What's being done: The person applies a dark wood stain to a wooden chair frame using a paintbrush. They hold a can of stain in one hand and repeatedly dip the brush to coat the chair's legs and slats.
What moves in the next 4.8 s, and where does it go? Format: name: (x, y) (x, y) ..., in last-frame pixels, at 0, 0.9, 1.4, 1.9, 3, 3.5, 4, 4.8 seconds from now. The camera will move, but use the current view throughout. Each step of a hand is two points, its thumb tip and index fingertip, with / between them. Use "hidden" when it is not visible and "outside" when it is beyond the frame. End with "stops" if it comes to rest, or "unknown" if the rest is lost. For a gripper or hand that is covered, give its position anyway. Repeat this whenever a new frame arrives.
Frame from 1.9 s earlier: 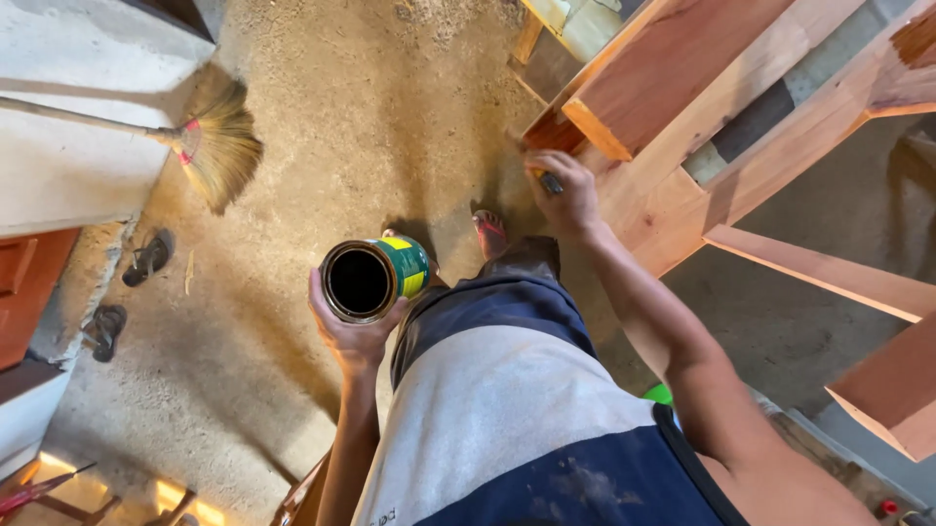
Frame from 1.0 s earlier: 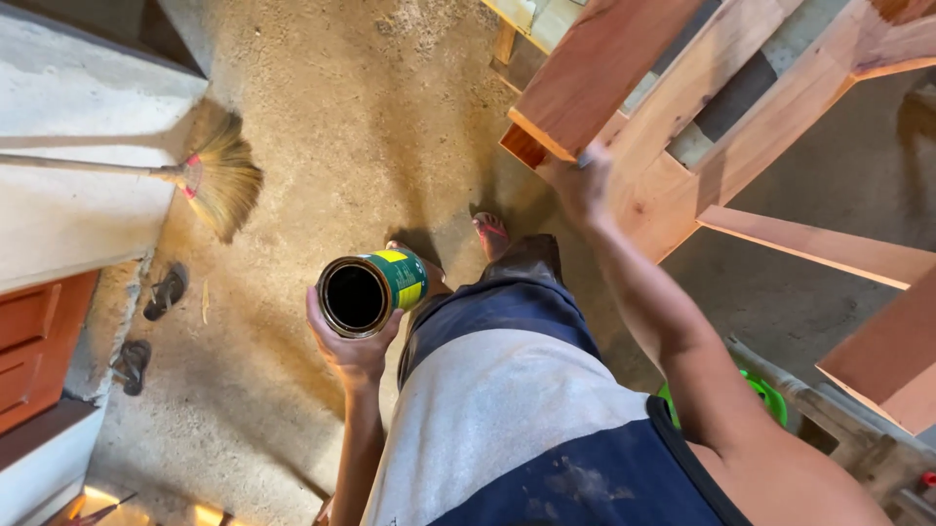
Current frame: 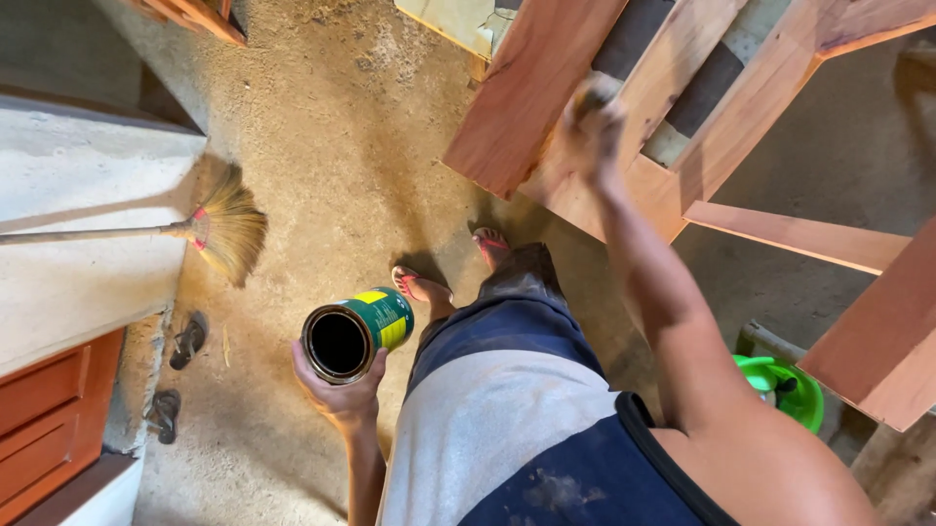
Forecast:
green and yellow stain can: (355, 335) (363, 330) (362, 330) (364, 328) (374, 313) (443, 267) (518, 271) (520, 295)
paintbrush with yellow and black handle: (582, 105) (562, 130) hidden hidden hidden (638, 86) (536, 268) (560, 322)
left hand: (383, 350)/(295, 346) (389, 346)/(302, 338) (390, 348)/(303, 338) (393, 344)/(304, 337) (404, 333)/(315, 319) (471, 302)/(403, 242) (535, 308)/(511, 230) (526, 333)/(511, 252)
right hand: (576, 119)/(568, 118) (558, 127)/(557, 124) (627, 15)/(623, 21) unknown

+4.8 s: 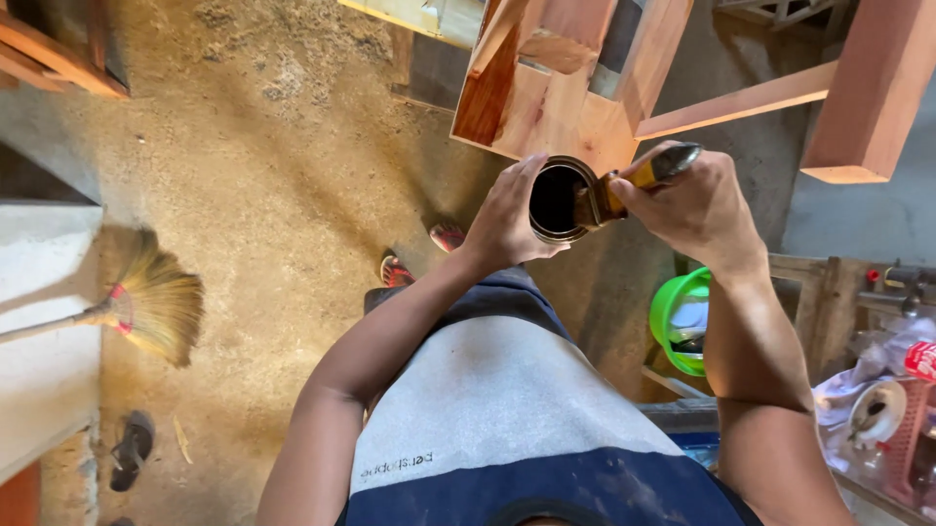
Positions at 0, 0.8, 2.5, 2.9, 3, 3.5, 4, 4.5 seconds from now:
green and yellow stain can: (560, 200) (460, 143) (383, 153) stops
paintbrush with yellow and black handle: (629, 183) (610, 48) outside outside outside (577, 8) (556, 47) (546, 72)
left hand: (570, 240)/(547, 158) (493, 166)/(417, 100) (418, 175)/(326, 138) (415, 177)/(322, 142) (416, 177)/(319, 144) (414, 182)/(322, 145) (423, 185)/(329, 135) (426, 185)/(336, 135)
right hand: (619, 186)/(621, 178) (611, 38)/(612, 40) outside outside outside outside/(576, 6) (550, 45)/(557, 45) (540, 63)/(551, 63)

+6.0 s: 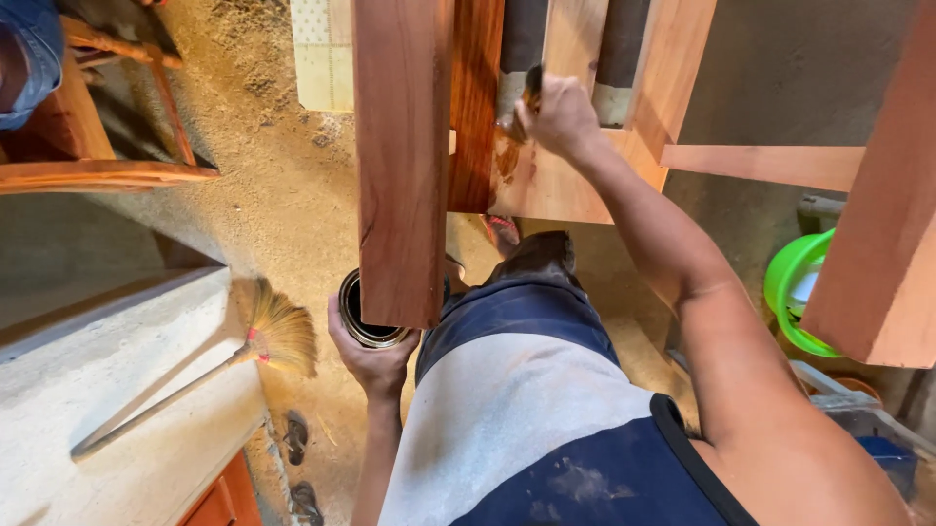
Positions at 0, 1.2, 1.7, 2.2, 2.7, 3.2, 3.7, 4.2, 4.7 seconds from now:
green and yellow stain can: (373, 329) (384, 328) (413, 320) (497, 260) (547, 292) (569, 277) (451, 296) (419, 338) (422, 335)
paintbrush with yellow and black handle: (526, 99) (548, 146) (516, 190) (574, 228) (581, 295) (638, 309) (605, 181) (567, 206) (531, 224)
left hand: (421, 322)/(331, 297) (426, 319)/(335, 290) (452, 310)/(370, 272) (520, 293)/(468, 232) (562, 323)/(524, 259) (583, 309)/(543, 244) (489, 316)/(407, 284) (454, 344)/(369, 337) (458, 348)/(374, 331)
right hand: (527, 91)/(537, 105) (545, 155)/(540, 153) (515, 204)/(513, 200) (567, 233)/(570, 218) (573, 297)/(577, 287) (627, 304)/(635, 297) (594, 182)/(603, 170) (563, 197)/(566, 203) (539, 246)/(528, 244)

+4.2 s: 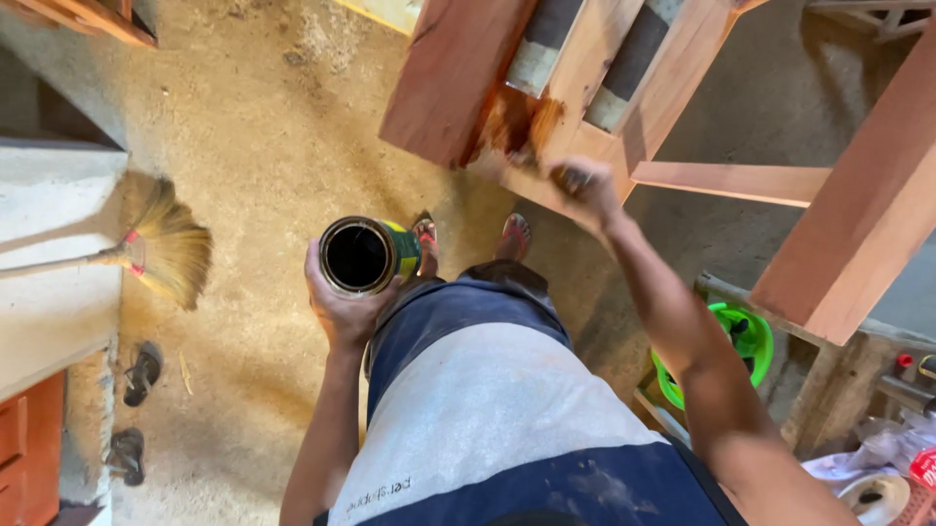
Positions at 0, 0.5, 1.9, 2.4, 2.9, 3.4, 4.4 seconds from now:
green and yellow stain can: (367, 254) (372, 252) (364, 248) (375, 238) (395, 241) (408, 246) (427, 246)
paintbrush with yellow and black handle: (553, 172) (510, 184) (511, 157) (497, 183) (514, 192) (502, 213) (535, 208)
left hand: (402, 272)/(312, 236) (406, 277)/(320, 231) (398, 275)/(310, 228) (410, 271)/(325, 216) (422, 278)/(344, 220) (435, 283)/(363, 220) (451, 282)/(391, 211)
right hand: (552, 163)/(553, 169) (509, 209)/(501, 202) (503, 166)/(502, 160) (490, 195)/(490, 186) (507, 215)/(506, 202) (504, 213)/(502, 206) (533, 196)/(535, 195)

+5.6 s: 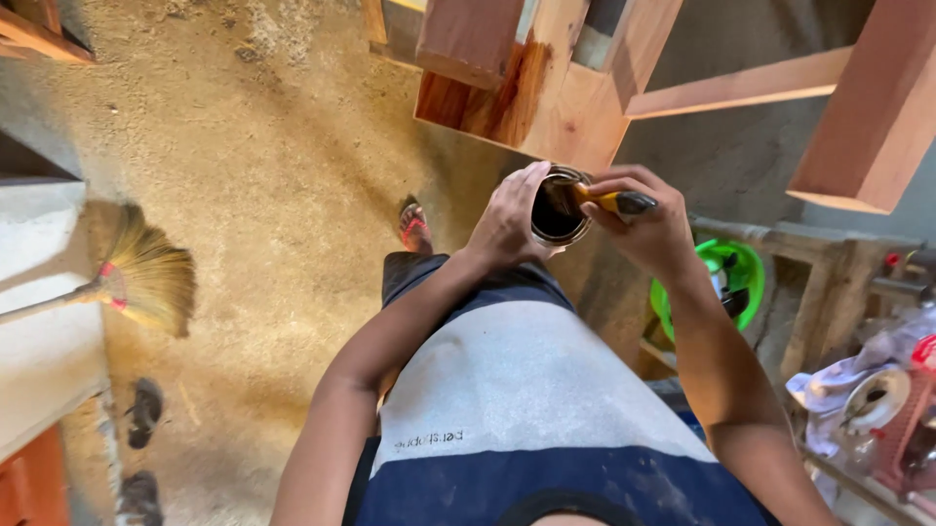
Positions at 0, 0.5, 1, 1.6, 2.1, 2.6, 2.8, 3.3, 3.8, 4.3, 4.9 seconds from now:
green and yellow stain can: (557, 206) (558, 200) (497, 179) (415, 217) (425, 205) (425, 204) (419, 205) (421, 205) (425, 215) (483, 203) (549, 210)
paintbrush with yellow and black handle: (600, 199) (623, 214) (625, 156) (603, 78) (582, 121) (578, 142) (556, 171) (584, 83) (581, 89) (595, 157) (585, 207)
left hand: (560, 245)/(549, 167) (566, 233)/(543, 157) (510, 217)/(468, 144) (446, 242)/(361, 197) (456, 237)/(372, 183) (458, 238)/(373, 181) (452, 239)/(367, 184) (452, 234)/(367, 184) (457, 248)/(377, 191) (495, 241)/(458, 170) (556, 245)/(540, 174)
right hand: (583, 207)/(586, 198) (612, 213)/(617, 208) (632, 152)/(633, 145) (599, 79)/(605, 72) (574, 137)/(579, 121) (566, 146)/(570, 139) (554, 171)/(556, 171) (580, 79)/(583, 81) (568, 96)/(582, 91) (589, 159)/(595, 151) (568, 211)/(572, 199)

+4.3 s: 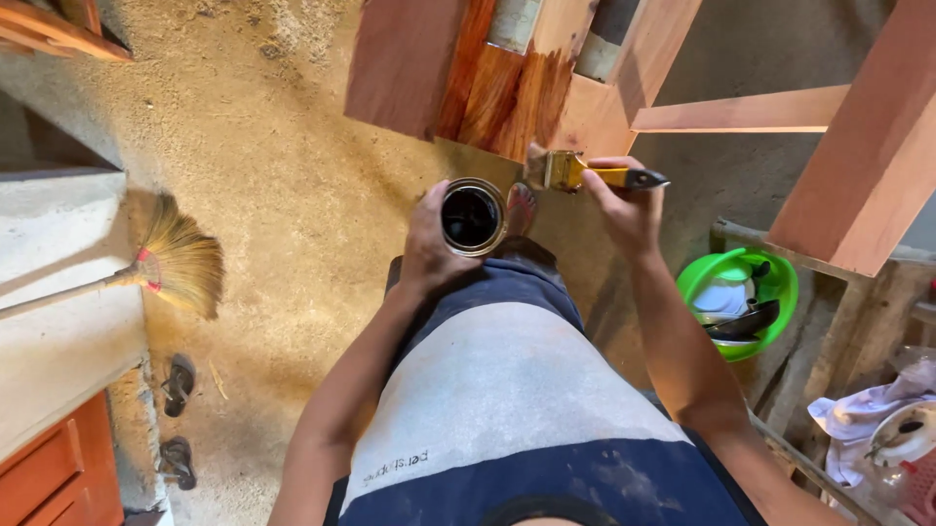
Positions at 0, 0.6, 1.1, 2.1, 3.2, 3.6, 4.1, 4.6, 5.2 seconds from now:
green and yellow stain can: (472, 218) (539, 226) (555, 219) (443, 208) (420, 223) stops
paintbrush with yellow and black handle: (588, 174) (569, 230) (604, 248) (628, 138) (614, 95) (638, 86) (631, 57) (607, 99) (558, 206)
left hand: (485, 254)/(446, 185) (547, 260)/(529, 190) (557, 251)/(540, 181) (473, 245)/(409, 171) (449, 259)/(372, 198) (442, 255)/(364, 201) (442, 258)/(364, 206) stops
right hand: (582, 176)/(588, 168) (551, 233)/(556, 221) (593, 246)/(597, 241) (615, 148)/(618, 146) (605, 98)/(607, 90) (625, 75)/(628, 73) (619, 61)/(618, 59) (599, 116)/(599, 108) (559, 215)/(555, 211)

